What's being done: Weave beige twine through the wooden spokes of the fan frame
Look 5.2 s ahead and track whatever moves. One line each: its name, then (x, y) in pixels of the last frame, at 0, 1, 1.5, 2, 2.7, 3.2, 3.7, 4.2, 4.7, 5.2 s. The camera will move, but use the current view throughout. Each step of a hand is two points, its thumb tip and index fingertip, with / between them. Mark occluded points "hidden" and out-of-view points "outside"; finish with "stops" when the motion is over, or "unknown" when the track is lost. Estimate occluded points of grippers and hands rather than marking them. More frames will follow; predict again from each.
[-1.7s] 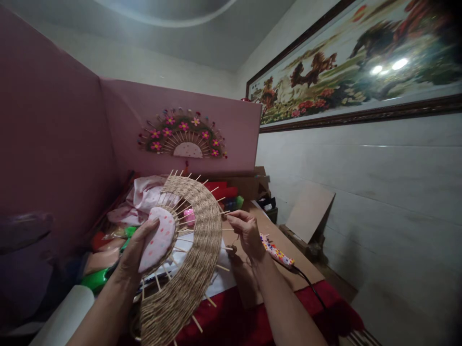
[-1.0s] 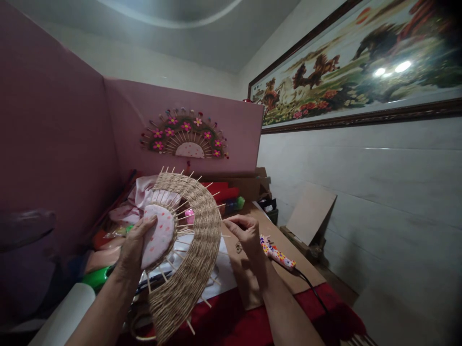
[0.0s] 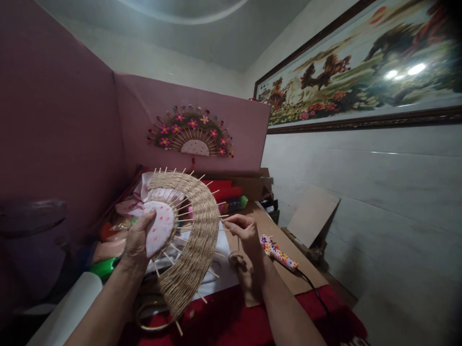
woven fan frame with wooden spokes: (183, 236) (178, 228) (176, 225) (169, 216) hidden hidden (167, 212) (170, 210) (168, 200) (168, 202)
beige twine: (236, 242) (231, 246) (228, 247) (228, 249) (224, 252) (218, 253) (216, 254) (220, 250) (226, 249) (224, 243)
right hand: (226, 223)/(223, 225) (221, 228)/(219, 230) (217, 233)/(214, 231) (217, 232)/(213, 233) (218, 242)/(213, 241) (217, 248)/(210, 246) (214, 249)/(209, 250) (217, 245)/(215, 247) (225, 235)/(223, 238) (224, 242)/(223, 246)

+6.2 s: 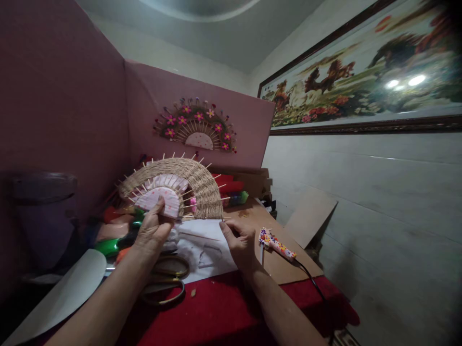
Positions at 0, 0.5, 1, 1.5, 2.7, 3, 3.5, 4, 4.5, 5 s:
woven fan frame with wooden spokes: (173, 187) (177, 191) (178, 192) (178, 192) (179, 190) (178, 191) (181, 194) (181, 200) stops
left hand: (163, 199)/(160, 192) (170, 202)/(168, 193) (173, 203)/(168, 196) (172, 201)/(169, 194) (171, 201)/(169, 192) (169, 200)/(167, 193) (172, 204)/(169, 194) (171, 207)/(175, 202) (212, 226)/(211, 228) (214, 225)/(210, 221)
right hand: (223, 226)/(220, 233) (221, 222)/(225, 235) (221, 220)/(227, 236) (226, 222)/(221, 226) (230, 221)/(226, 229) (229, 220)/(224, 225) (232, 218)/(224, 232) stops

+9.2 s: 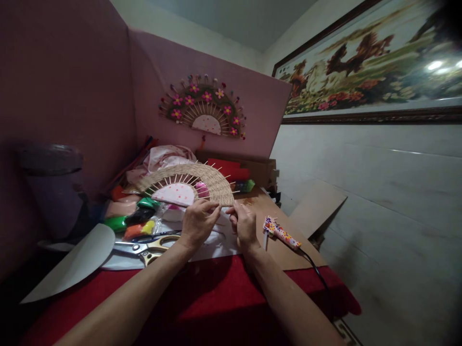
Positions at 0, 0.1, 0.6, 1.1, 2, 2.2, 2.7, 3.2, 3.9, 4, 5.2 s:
woven fan frame with wooden spokes: (186, 184) (186, 184) (186, 184) (186, 184) (186, 185) (186, 185) (186, 185) (185, 183) (181, 173) (181, 174) (190, 177)
beige twine: (233, 210) (233, 209) (233, 210) (233, 209) (233, 209) (233, 209) (231, 212) (232, 208) (234, 215) (234, 215) (245, 205)
left hand: (219, 207)/(221, 206) (219, 206)/(220, 207) (218, 206)/(221, 206) (215, 208)/(216, 207) (217, 208)/(218, 209) (216, 207)/(217, 207) (225, 216)/(224, 220) (178, 188)/(180, 187) (174, 182)/(174, 177) (175, 182)/(175, 179) (180, 183)/(178, 177)
right hand: (236, 200)/(228, 212) (236, 200)/(228, 213) (236, 200)/(229, 212) (236, 201)/(228, 213) (236, 201)/(229, 214) (235, 202)/(229, 213) (236, 201)/(229, 212) (235, 201)/(228, 213) (234, 215)/(227, 219) (233, 216)/(227, 220) (248, 202)/(244, 203)

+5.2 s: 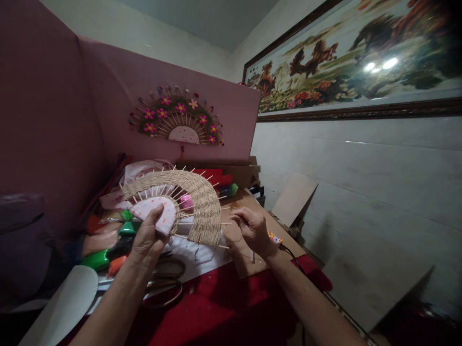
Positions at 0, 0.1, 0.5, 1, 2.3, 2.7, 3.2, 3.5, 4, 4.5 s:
woven fan frame with wooden spokes: (174, 200) (174, 199) (172, 199) (171, 200) (180, 209) (183, 213) (189, 220) (188, 221) (191, 226) (193, 230)
beige twine: (230, 220) (231, 219) (228, 220) (227, 223) (232, 218) (233, 217) (235, 209) (236, 209) (236, 208) (237, 204)
left hand: (164, 208)/(161, 202) (163, 208)/(161, 202) (164, 208)/(163, 202) (163, 208)/(160, 203) (168, 210)/(169, 204) (169, 210)/(171, 204) (173, 214)/(176, 209) stops
right hand: (232, 217)/(229, 218) (232, 217)/(230, 218) (231, 217)/(228, 218) (235, 218)/(232, 216) (229, 206)/(229, 209) (229, 205)/(228, 208) (233, 198)/(236, 202) (232, 197)/(235, 200) (229, 198)/(232, 200) (233, 194)/(232, 196)

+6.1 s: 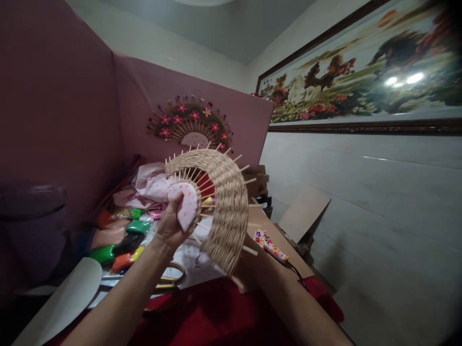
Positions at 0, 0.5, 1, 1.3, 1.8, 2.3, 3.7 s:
woven fan frame with wooden spokes: (206, 200) (213, 156) (203, 116) (212, 159) (203, 188) (216, 219) (212, 222)
beige twine: hidden (216, 229) (231, 239) (229, 240) (224, 242) (185, 206) (179, 199)
left hand: (186, 195)/(198, 193) (193, 158)/(203, 155) (192, 125)/(199, 124) (213, 171)/(217, 174) (210, 199)/(210, 194) (196, 211)/(196, 205) (178, 201)/(186, 203)

